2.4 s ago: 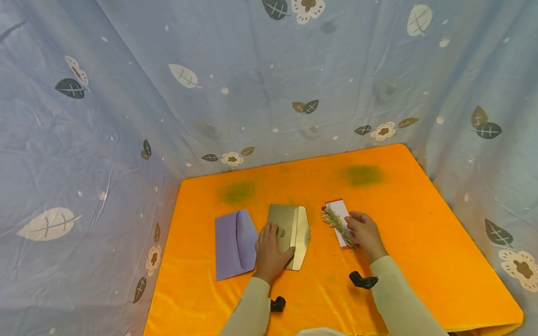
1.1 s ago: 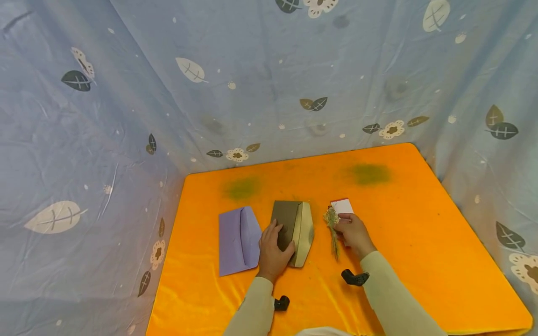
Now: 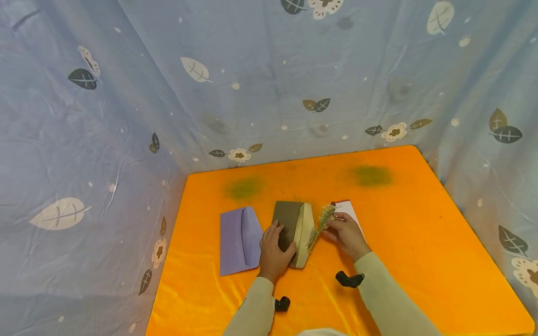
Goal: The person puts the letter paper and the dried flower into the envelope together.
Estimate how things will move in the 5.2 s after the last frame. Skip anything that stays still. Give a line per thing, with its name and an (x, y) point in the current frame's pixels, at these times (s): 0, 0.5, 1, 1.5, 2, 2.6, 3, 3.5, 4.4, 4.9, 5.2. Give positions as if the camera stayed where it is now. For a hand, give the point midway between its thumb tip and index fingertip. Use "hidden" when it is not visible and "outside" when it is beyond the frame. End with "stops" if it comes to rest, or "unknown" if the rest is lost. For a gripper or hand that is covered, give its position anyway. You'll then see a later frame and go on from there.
dried flower sprig: (322, 223) (311, 227) (306, 228) (299, 227) (300, 228) (297, 227) (297, 226) hidden hidden hidden hidden
right hand: (331, 219) (320, 224) (313, 227) (306, 227) (309, 227) (301, 232) (298, 234) (292, 235) (285, 238) (292, 236) (298, 232)

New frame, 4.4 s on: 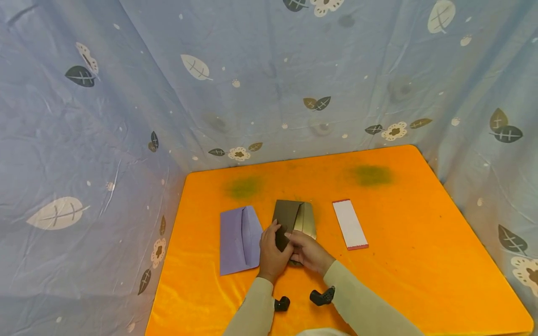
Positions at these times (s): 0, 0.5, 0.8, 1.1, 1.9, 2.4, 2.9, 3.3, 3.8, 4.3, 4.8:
right hand: (286, 237) (292, 236) (298, 231) (304, 227) (318, 221) (331, 216) (345, 213) (356, 211) (363, 212) (360, 215) (356, 218)

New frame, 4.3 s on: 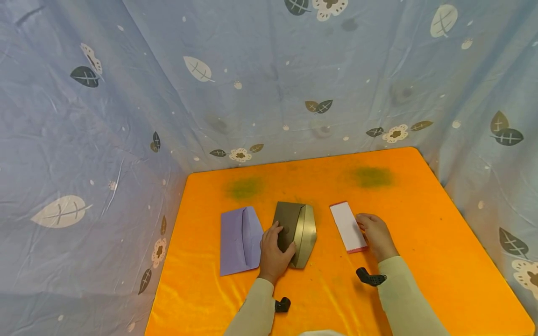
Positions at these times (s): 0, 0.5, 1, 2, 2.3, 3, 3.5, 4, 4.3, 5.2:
white letter paper with red edges: (348, 227) (341, 229) (330, 232) (328, 226) (319, 230) (305, 237) (302, 238) (300, 237) (298, 234) (295, 234)
right hand: (360, 216) (356, 220) (346, 227) (340, 227) (332, 230) (317, 236) (311, 241) (307, 238) (304, 235) (300, 236)

